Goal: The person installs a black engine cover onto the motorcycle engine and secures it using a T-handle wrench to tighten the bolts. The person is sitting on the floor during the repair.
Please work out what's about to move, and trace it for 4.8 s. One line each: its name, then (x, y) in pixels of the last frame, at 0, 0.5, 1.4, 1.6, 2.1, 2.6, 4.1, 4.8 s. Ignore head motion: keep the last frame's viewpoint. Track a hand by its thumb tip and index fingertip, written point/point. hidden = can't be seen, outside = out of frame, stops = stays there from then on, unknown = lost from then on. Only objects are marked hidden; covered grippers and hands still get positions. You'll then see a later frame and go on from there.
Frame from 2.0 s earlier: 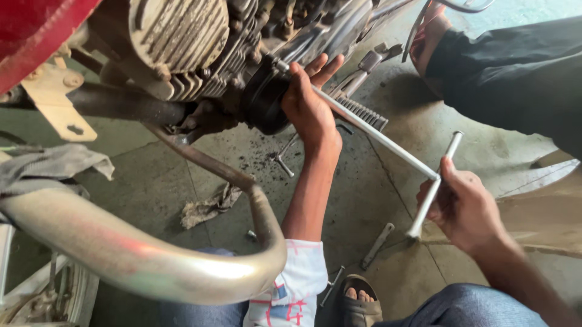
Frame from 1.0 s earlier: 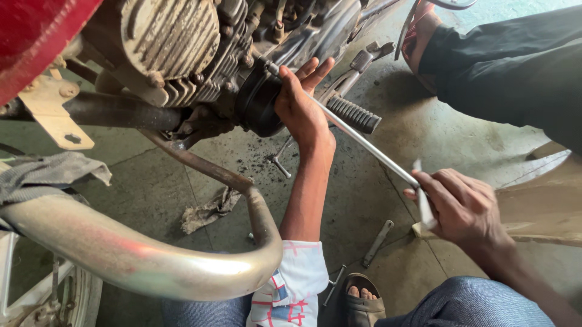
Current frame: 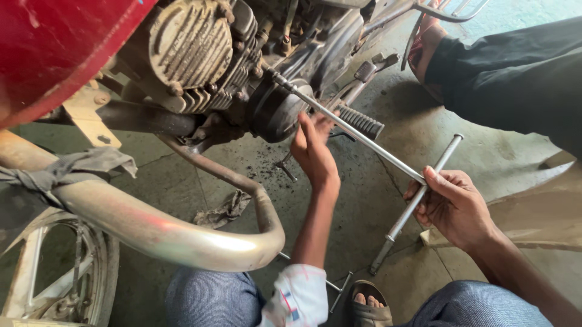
long silver T-handle socket wrench: (364, 140) (359, 143) (358, 142) (358, 141) (359, 150) (353, 146) (355, 151) (360, 145)
left hand: (295, 115)/(312, 106) (303, 108)/(307, 92) (298, 105)/(300, 92) (298, 106)/(301, 96) (300, 107)/(300, 95) (296, 104)/(295, 94) (291, 101)/(295, 93) (302, 113)/(303, 96)
right hand: (435, 169)/(418, 190) (432, 171)/(411, 194) (425, 177)/(414, 191) (426, 181)/(425, 179) (427, 182)/(420, 199) (428, 179)/(428, 194) (424, 190)/(416, 211) (427, 187)/(434, 165)

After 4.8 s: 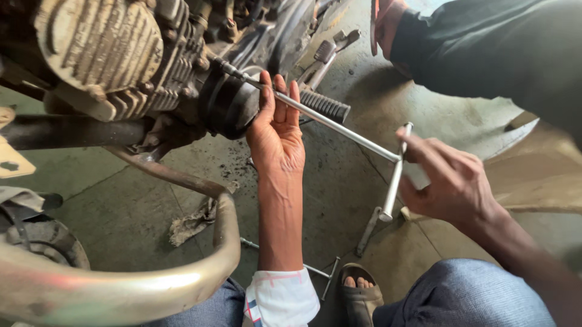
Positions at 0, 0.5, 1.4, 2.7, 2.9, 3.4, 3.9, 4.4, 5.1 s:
right hand: (399, 160)/(405, 136) (407, 151)/(399, 196) (400, 160)/(397, 178) (390, 185)/(400, 151) (389, 180)/(392, 169) (414, 147)/(386, 184) (365, 159)/(354, 126) (365, 169)/(344, 127) (372, 163)/(348, 126)

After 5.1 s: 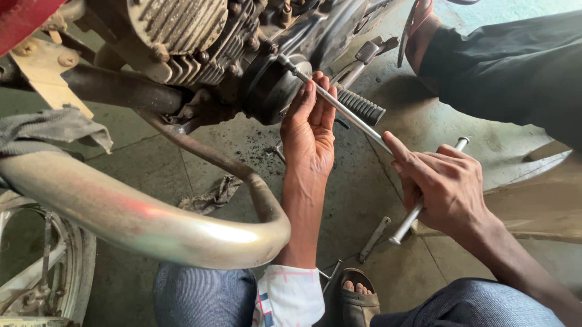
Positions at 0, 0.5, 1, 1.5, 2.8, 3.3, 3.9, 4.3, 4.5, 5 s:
long silver T-handle socket wrench: (366, 128) (363, 130) (363, 120) (359, 129) (323, 178) (335, 177) (350, 186) (341, 186) (336, 182) (346, 175)
left hand: (309, 87)/(311, 75) (309, 83)/(306, 69) (303, 85)/(299, 71) (309, 88)/(298, 75) (280, 129)/(266, 111) (327, 189)/(312, 157) (340, 186)/(337, 182) (338, 183)/(337, 180) (337, 181)/(338, 176) (339, 176)/(340, 171)
right hand: (403, 173)/(388, 133) (395, 163)/(380, 131) (407, 156)/(386, 124) (398, 169)/(384, 134) (357, 232)/(340, 187) (377, 188)/(343, 202) (405, 220)/(414, 202) (383, 225)/(386, 225) (385, 217)/(378, 237) (382, 223)/(397, 205)

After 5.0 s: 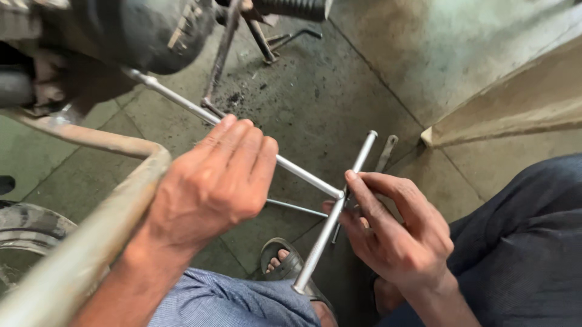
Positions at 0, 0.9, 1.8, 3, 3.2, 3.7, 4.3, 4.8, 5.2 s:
long silver T-handle socket wrench: (264, 151) (279, 151) (260, 156) (256, 150) (266, 145) (262, 148) (245, 155) (239, 159) (250, 176)
left hand: (256, 154)/(255, 146) (252, 154)/(262, 130) (239, 152)/(238, 142) (234, 144)/(236, 131) (240, 144)/(243, 124) (237, 148)/(243, 122) (228, 148)/(225, 147) (221, 165)/(218, 153) (235, 179)/(231, 163)
right hand: (340, 200)/(353, 170) (335, 213)/(348, 189) (351, 180)/(350, 206) (336, 195)/(355, 167) (320, 207)/(343, 174) (344, 191)/(350, 189) (328, 180)/(323, 213) (325, 187)/(330, 210) (331, 214)/(342, 177)

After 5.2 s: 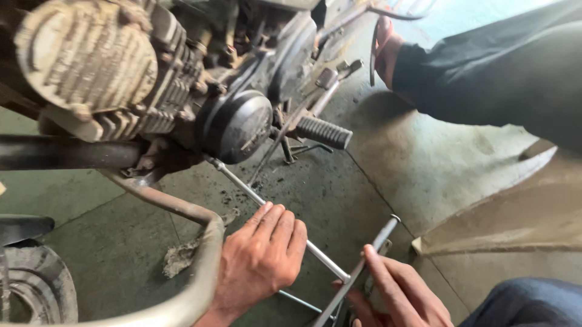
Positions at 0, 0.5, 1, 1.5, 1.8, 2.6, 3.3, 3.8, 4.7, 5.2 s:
long silver T-handle socket wrench: (298, 235) (290, 228) (287, 226) (289, 228) (292, 223) (293, 227) stops
left hand: (288, 235)/(289, 221) (281, 230)/(283, 218) (272, 226)/(274, 223) (279, 228)/(280, 216) (279, 226)/(280, 219) (279, 224)/(280, 224) (280, 224)/(280, 221) (281, 223)/(281, 219) (281, 228)/(283, 222) (279, 221)/(282, 216)
right hand: (357, 278)/(369, 245) (359, 260)/(365, 265) (337, 262)/(335, 288) (346, 272)/(349, 272) (357, 255)/(350, 281) (361, 262)/(367, 252) (360, 267)/(368, 256) (349, 267)/(348, 262) (340, 278)/(355, 252) (362, 266)/(364, 254)

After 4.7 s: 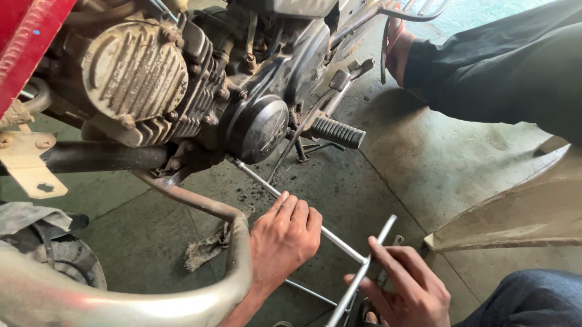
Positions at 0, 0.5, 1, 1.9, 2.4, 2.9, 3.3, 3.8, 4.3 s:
left hand: (303, 221)/(304, 215) (300, 214)/(304, 210) (301, 211)/(302, 209) (299, 213)/(302, 208) (297, 214)/(301, 211) (296, 211)/(300, 209) (296, 210)/(299, 207) (293, 211)/(296, 209) (296, 215)/(301, 213)
right hand: (359, 268)/(373, 244) (380, 257)/(381, 246) (378, 255)/(374, 258) (375, 247)/(366, 266) (357, 267)/(375, 237) (377, 239)/(370, 252) (365, 247)/(359, 260) (363, 258)/(374, 231) (365, 248)/(361, 273)

